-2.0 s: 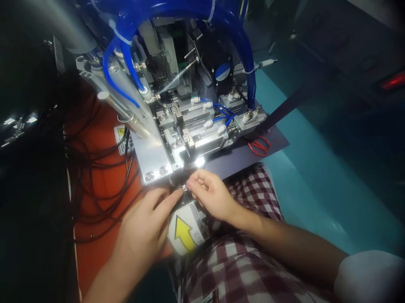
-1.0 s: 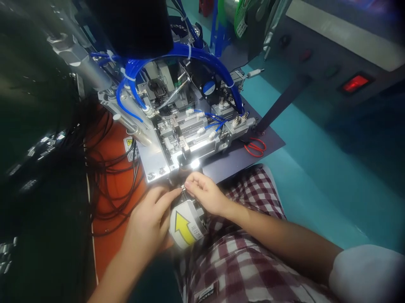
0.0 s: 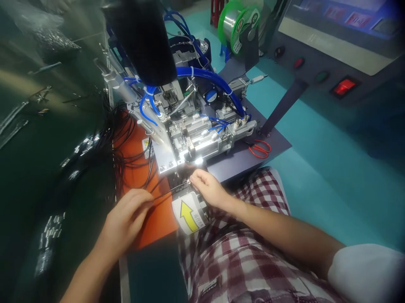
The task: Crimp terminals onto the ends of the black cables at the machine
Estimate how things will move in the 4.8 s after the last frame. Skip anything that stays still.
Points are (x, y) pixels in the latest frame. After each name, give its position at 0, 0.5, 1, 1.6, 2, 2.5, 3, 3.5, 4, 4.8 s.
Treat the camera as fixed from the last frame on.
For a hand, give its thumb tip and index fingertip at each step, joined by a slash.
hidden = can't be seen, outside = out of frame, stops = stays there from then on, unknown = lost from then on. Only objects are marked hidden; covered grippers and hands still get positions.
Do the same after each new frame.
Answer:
black cable with stripped wire ends: (162, 196) (161, 198) (153, 201) (156, 190) (154, 178) (153, 180) hidden hidden hidden hidden
black cable with stripped wire ends: hidden hidden hidden hidden hidden hidden (95, 271) (102, 274) (124, 254) (181, 223)
left hand: (148, 203)/(151, 202) (146, 210)/(159, 200) (147, 215)/(155, 202) (142, 198)/(156, 192) (153, 183)/(149, 179) (153, 184)/(151, 179) (60, 270)/(65, 272) (106, 266)/(111, 261) (134, 259)/(113, 288) (180, 233)/(186, 217)
right hand: (190, 177)/(198, 187) (187, 179)/(198, 187) (214, 195)/(223, 195) (226, 204)/(235, 207) (227, 209)/(238, 211) (227, 212)/(238, 213) (232, 211)/(242, 216) (213, 219)/(224, 223) (196, 244)/(197, 250) (192, 222)/(194, 219)

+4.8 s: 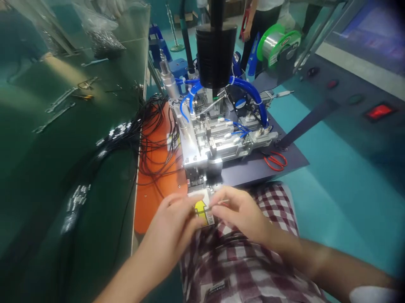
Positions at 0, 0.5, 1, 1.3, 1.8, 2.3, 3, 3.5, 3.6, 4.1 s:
black cable with stripped wire ends: (200, 211) (204, 193) (206, 184) (202, 187) (203, 186) (203, 186) (205, 188) (206, 193) (207, 195) (203, 188)
left hand: (200, 219)/(204, 207) (205, 203)/(206, 200) (208, 186)/(205, 184) (206, 183)/(201, 188) (204, 185)/(200, 188) (205, 187)/(200, 190) (206, 189)/(202, 189) (209, 193)/(205, 195) (210, 195)/(205, 198) (205, 189)/(200, 195)
right hand: (211, 212)/(212, 210) (211, 188)/(214, 194) (209, 185)/(211, 189) (206, 190)/(207, 194) (212, 185)/(205, 181) (212, 186)/(205, 186) (209, 187)/(210, 190) (210, 188)/(211, 192) (210, 189)/(211, 193) (211, 186)/(205, 185)

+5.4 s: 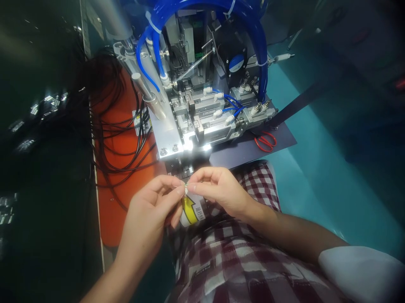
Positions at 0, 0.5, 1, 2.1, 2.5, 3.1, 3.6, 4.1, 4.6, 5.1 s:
black cable with stripped wire ends: (185, 187) (186, 187) (188, 188) (184, 188) (187, 188) (187, 189) (187, 189) (186, 189) (187, 191) (192, 181)
left hand: (186, 186)/(182, 191) (188, 186)/(184, 191) (189, 187)/(185, 195) (185, 187)/(182, 198) (187, 188)/(184, 197) (189, 189)/(186, 198) (189, 189)/(186, 198) (189, 189)/(185, 198) (190, 192)/(186, 200) (188, 185)/(190, 186)
right hand: (181, 193)/(191, 189) (186, 188)/(193, 190) (187, 187)/(195, 188) (178, 193)/(193, 192) (184, 193)/(195, 192) (186, 190)/(194, 191) (181, 194)/(194, 191) (188, 186)/(195, 191) (187, 190)/(201, 197) (191, 175)/(204, 181)

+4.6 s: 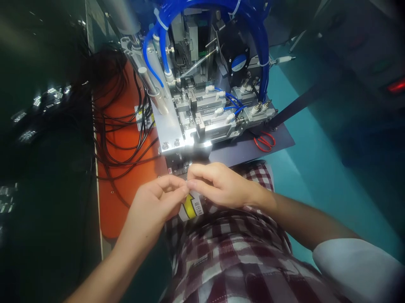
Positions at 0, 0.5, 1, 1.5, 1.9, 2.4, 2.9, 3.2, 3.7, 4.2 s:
black cable with stripped wire ends: (187, 185) (192, 175) (190, 165) stops
left hand: (190, 186)/(185, 195) (188, 180)/(189, 181) (181, 173)/(189, 167) stops
right hand: (187, 184)/(200, 191) (192, 169)/(203, 177) (186, 160)/(199, 169) (190, 160)/(199, 170) (192, 163)/(197, 170) (189, 159)/(199, 169) (195, 159)/(199, 170) (193, 165)/(198, 169) (193, 164)/(198, 168) (194, 160)/(198, 168)

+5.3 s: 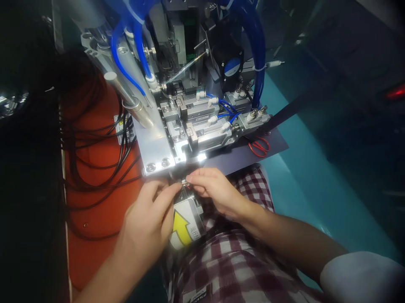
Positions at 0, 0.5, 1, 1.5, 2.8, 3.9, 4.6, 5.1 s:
black cable with stripped wire ends: (183, 183) (182, 184) (183, 184) (184, 184) (130, 223) (119, 178) (116, 203) (116, 203)
black cable with stripped wire ends: hidden hidden hidden hidden hidden hidden (15, 275) (148, 253)
left hand: (170, 198)/(180, 186) (171, 197)/(179, 187) (168, 198)/(181, 188) (167, 196)/(180, 187) (96, 233)/(125, 210) (108, 182)/(106, 175) outside (107, 268)/(130, 244)
right hand: (181, 178)/(193, 185) (189, 189)/(194, 200) (189, 181)/(194, 187) (187, 179)/(193, 187) (184, 179)/(197, 187) (234, 216)/(241, 216) (237, 220)/(248, 223) (230, 262)/(220, 264)

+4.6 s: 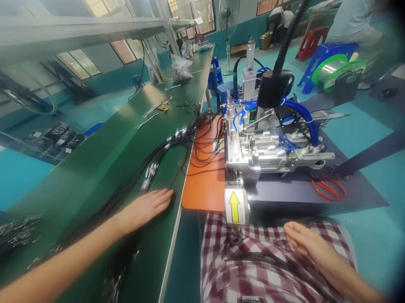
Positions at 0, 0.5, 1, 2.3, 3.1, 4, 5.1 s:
black cable with stripped wire ends: (172, 185) (218, 198) (228, 197) (247, 194) (249, 194) (240, 179) (243, 184)
left hand: (157, 201)/(169, 202) (202, 194)/(214, 187) (174, 158)/(172, 154) (243, 197)/(245, 190) (248, 197)/(248, 200) (243, 180)/(237, 177) (249, 185)/(246, 189)
right hand: (279, 225)/(292, 241) (263, 206)/(256, 226) (235, 216)/(234, 233) (251, 195)/(249, 207) (251, 191)/(253, 196) (250, 185)/(249, 187) (251, 184)/(246, 187)

